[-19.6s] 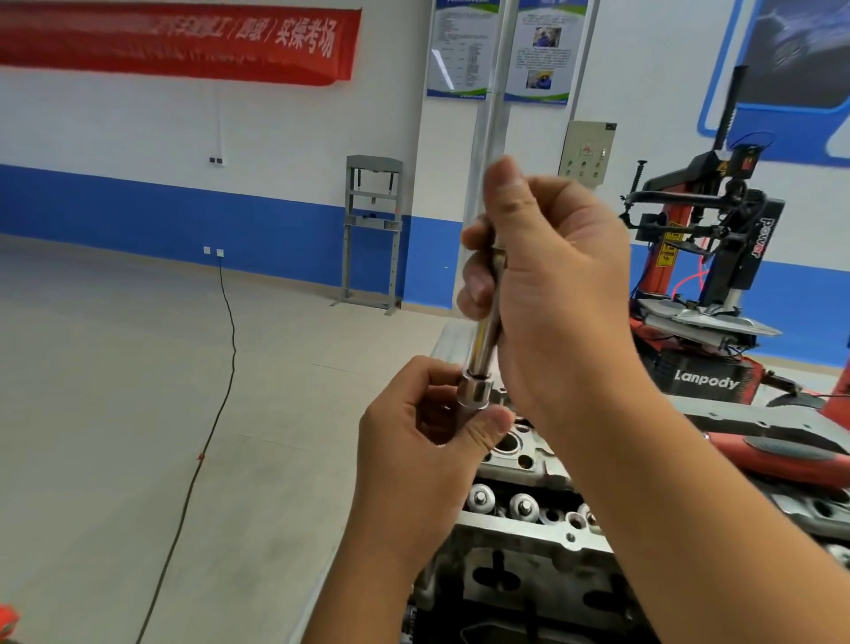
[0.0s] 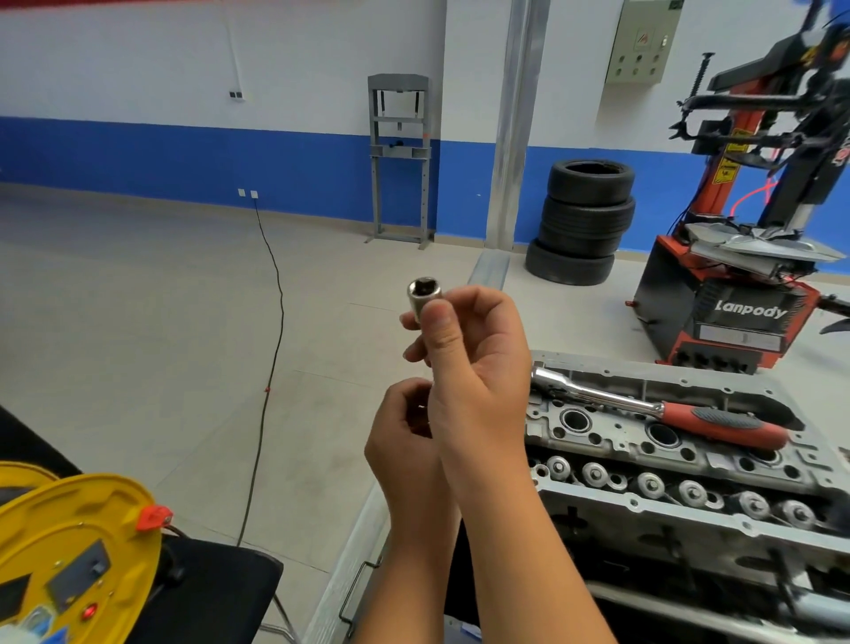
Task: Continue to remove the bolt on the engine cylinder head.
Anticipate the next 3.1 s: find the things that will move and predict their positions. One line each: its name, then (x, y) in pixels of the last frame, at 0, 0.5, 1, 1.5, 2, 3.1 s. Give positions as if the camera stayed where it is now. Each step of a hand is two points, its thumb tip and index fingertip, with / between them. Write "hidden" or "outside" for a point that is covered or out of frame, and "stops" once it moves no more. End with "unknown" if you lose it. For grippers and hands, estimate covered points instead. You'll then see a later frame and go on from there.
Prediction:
long steel socket extension with bit: hidden hidden (568, 315) (587, 371) (594, 376) (480, 336)

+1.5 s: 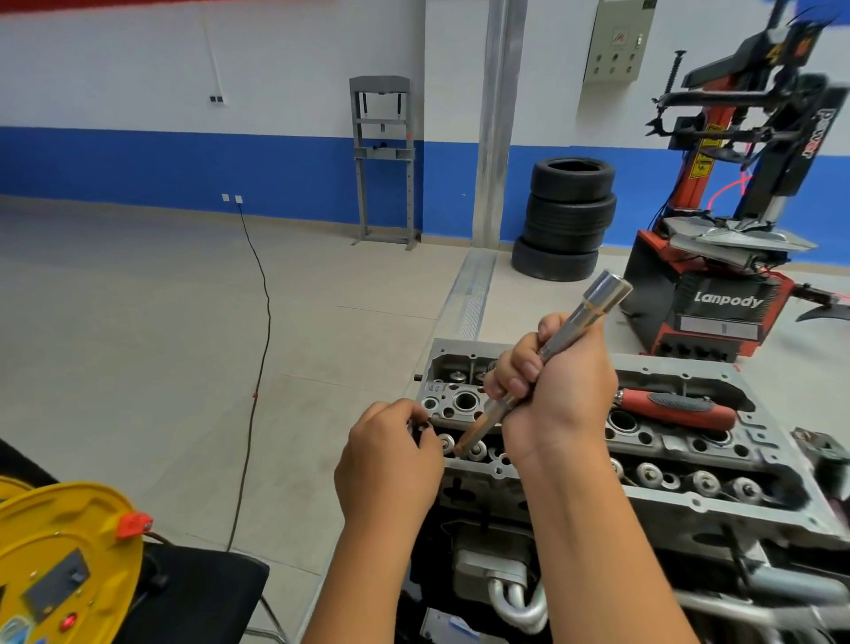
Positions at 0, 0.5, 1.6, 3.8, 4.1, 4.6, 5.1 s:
long steel socket extension with bit: (542, 361) (548, 366) (443, 332) (431, 323) (404, 329) (437, 326) (403, 342)
left hand: (425, 422)/(429, 422) (427, 421)/(432, 403) (437, 420)/(427, 409) (429, 397)/(447, 384) unknown
right hand: (575, 312)/(544, 338) (582, 317)/(555, 342) (481, 265)/(427, 318) (430, 264)/(420, 255) (383, 288)/(396, 290) (421, 299)/(409, 307) (434, 339)/(432, 338)

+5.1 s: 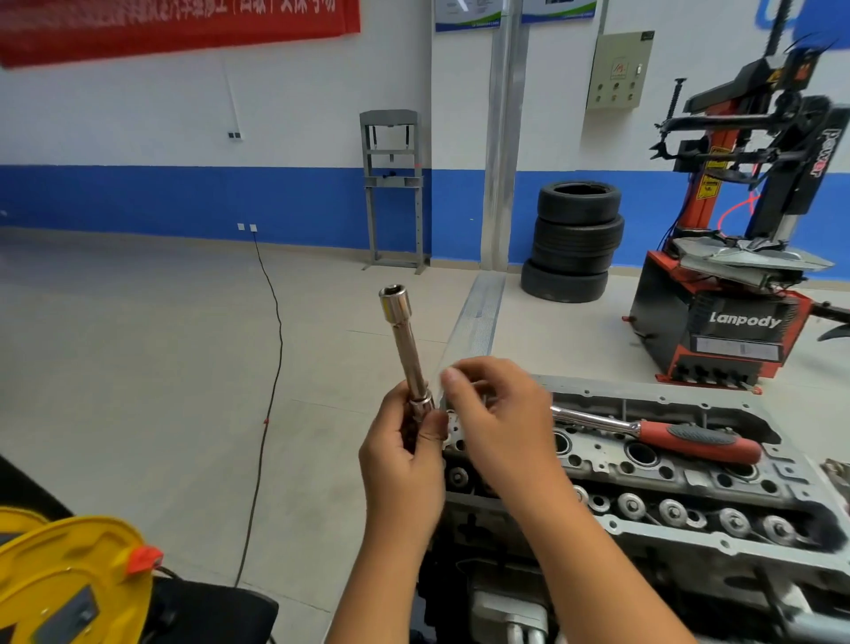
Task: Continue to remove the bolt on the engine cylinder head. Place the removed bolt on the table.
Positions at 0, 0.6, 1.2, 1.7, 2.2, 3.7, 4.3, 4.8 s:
long steel socket extension with bit: (414, 374) (410, 389) (399, 371) (393, 335) (345, 236) hidden outside (719, 583)
long dark cylinder head bolt: hidden hidden (439, 469) (433, 450) (432, 378) hidden hidden hidden
left hand: (437, 405)/(429, 383) (437, 410)/(418, 401) (409, 371)/(419, 357) (398, 334)/(408, 319) (355, 243)/(368, 226) unknown
right hand: (445, 371)/(444, 370) (510, 399)/(512, 380) (442, 485)/(436, 439) (426, 464)/(431, 424) (399, 369)/(415, 375) unknown

